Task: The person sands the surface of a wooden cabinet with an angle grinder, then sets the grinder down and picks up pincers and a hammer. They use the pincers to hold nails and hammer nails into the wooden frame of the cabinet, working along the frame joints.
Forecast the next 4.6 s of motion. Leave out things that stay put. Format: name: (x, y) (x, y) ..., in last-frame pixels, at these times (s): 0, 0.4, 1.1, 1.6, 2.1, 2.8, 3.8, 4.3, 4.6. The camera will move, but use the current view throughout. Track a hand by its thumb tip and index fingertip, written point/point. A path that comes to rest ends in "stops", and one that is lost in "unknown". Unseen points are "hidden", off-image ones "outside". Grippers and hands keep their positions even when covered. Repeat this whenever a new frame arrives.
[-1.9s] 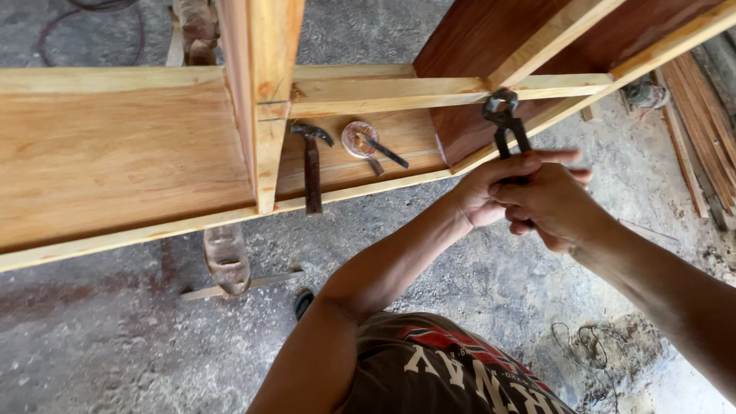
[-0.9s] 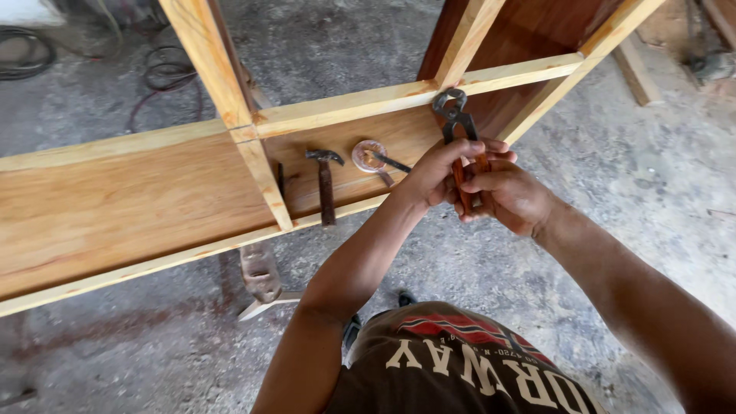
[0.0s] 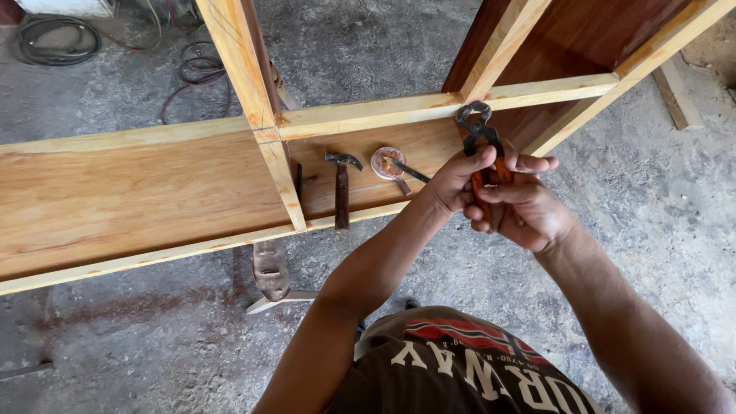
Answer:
orange-handled pincers: (484, 155) (485, 151) (485, 201) (478, 197) (479, 188) (474, 175) (451, 147) (451, 139) (459, 148)
left hand: (488, 152)/(506, 166) (506, 150)/(505, 168) (500, 206)/(496, 209) (456, 118)/(440, 114) (416, 115)/(412, 109) (460, 192)/(447, 190) (463, 181)/(455, 161) (466, 168)/(474, 167) (478, 162)/(492, 158)
right hand: (484, 189)/(481, 181) (482, 190)/(490, 193) (487, 229)/(479, 228) (483, 222)/(472, 214) (493, 209)/(480, 204) (489, 193)/(479, 191) (459, 168)/(452, 162) (472, 149)/(448, 153) (471, 129)/(458, 149)

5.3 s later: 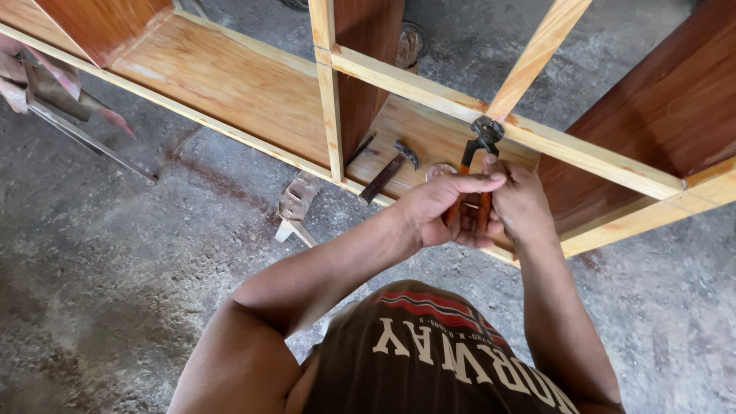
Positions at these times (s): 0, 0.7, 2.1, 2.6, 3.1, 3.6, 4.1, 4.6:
orange-handled pincers: (477, 170) (478, 170) (476, 143) (476, 138) (436, 225) (501, 230) (498, 214) (500, 206)
claw hammer with wooden handle: (388, 173) (388, 173) (388, 173) (388, 173) (388, 173) (388, 173) (389, 172) (406, 195)
left hand: (495, 182)/(492, 203) (493, 192)/(493, 202) (479, 158)/(466, 164) (496, 182)/(481, 187) (434, 256)/(444, 252) (400, 227)/(387, 219) (384, 196)/(366, 187) (379, 238)/(371, 228)
right hand: (489, 155)/(484, 184) (484, 159)/(472, 178) (479, 142)/(470, 161) (459, 130)/(453, 149) (426, 239)/(415, 239) (491, 238)/(500, 242) (490, 220)/(510, 212) (391, 225)/(412, 205)

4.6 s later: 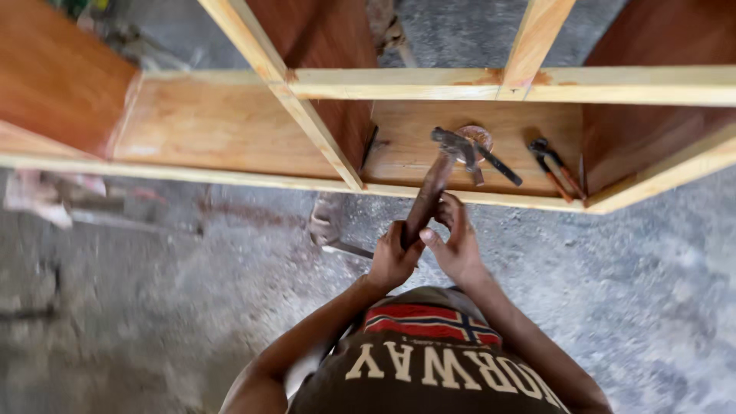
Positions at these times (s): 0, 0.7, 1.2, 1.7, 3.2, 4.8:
claw hammer with wooden handle: (434, 184) (501, 180) (510, 182) (511, 176) (513, 189) (515, 163)
left hand: (420, 241)/(408, 232) (524, 29)/(506, 41) (529, 65)/(500, 87) (533, 66)/(510, 90) (523, 72)/(536, 73) (527, 74)/(533, 70)
right hand: (428, 229)/(443, 197) (464, 194)/(478, 195) (477, 184)/(495, 179) (480, 182)/(507, 177) (477, 177)/(486, 172) (476, 167)/(498, 161)

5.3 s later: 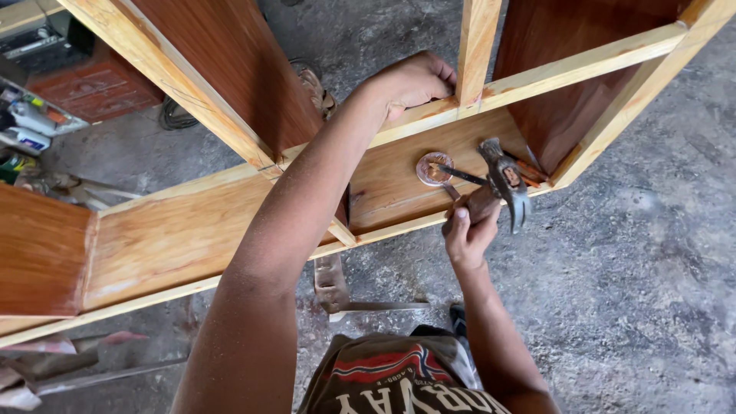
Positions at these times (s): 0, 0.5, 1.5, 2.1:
claw hammer with wooden handle: (485, 199) (509, 205) (509, 265) (517, 247)
dark metal nail punch: (347, 205) hidden hidden (409, 183)
left hand: (450, 99)/(461, 94) (382, 86)/(381, 104) (363, 184)/(360, 183) (417, 199)/(407, 190)
right hand: (462, 206)/(476, 193) (492, 226)/(503, 226) (501, 285)/(514, 286) (497, 268)/(502, 275)

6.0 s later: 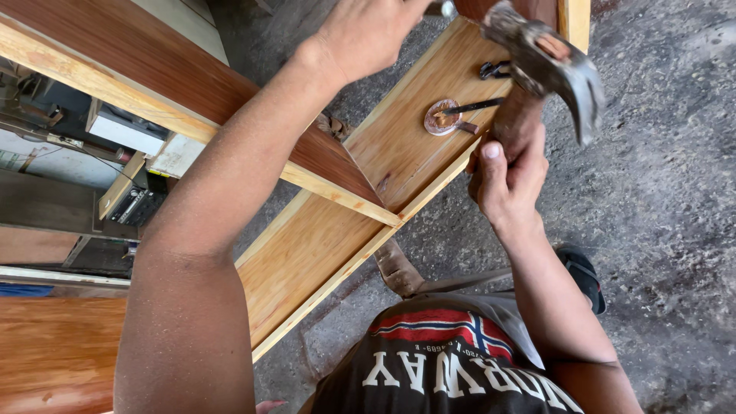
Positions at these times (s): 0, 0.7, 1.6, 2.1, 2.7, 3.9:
claw hammer with wooden handle: (520, 112) (549, 119) (487, 144) (443, 156) (410, 160) (420, 160)
dark metal nail punch: hidden (425, 1) (409, 164) (403, 171) (371, 186) (395, 190)
right hand: (491, 143)/(504, 127) (513, 144)/(526, 116) (509, 162)/(519, 148) (463, 167)/(459, 149) (420, 174)/(417, 148) (432, 165)/(432, 136)

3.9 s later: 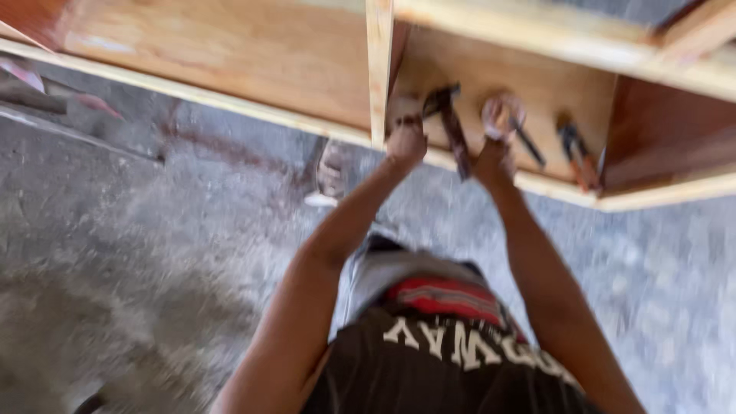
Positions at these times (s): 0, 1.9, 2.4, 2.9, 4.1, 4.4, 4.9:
claw hammer with wooden handle: (453, 130) hidden hidden hidden hidden hidden (735, 62)

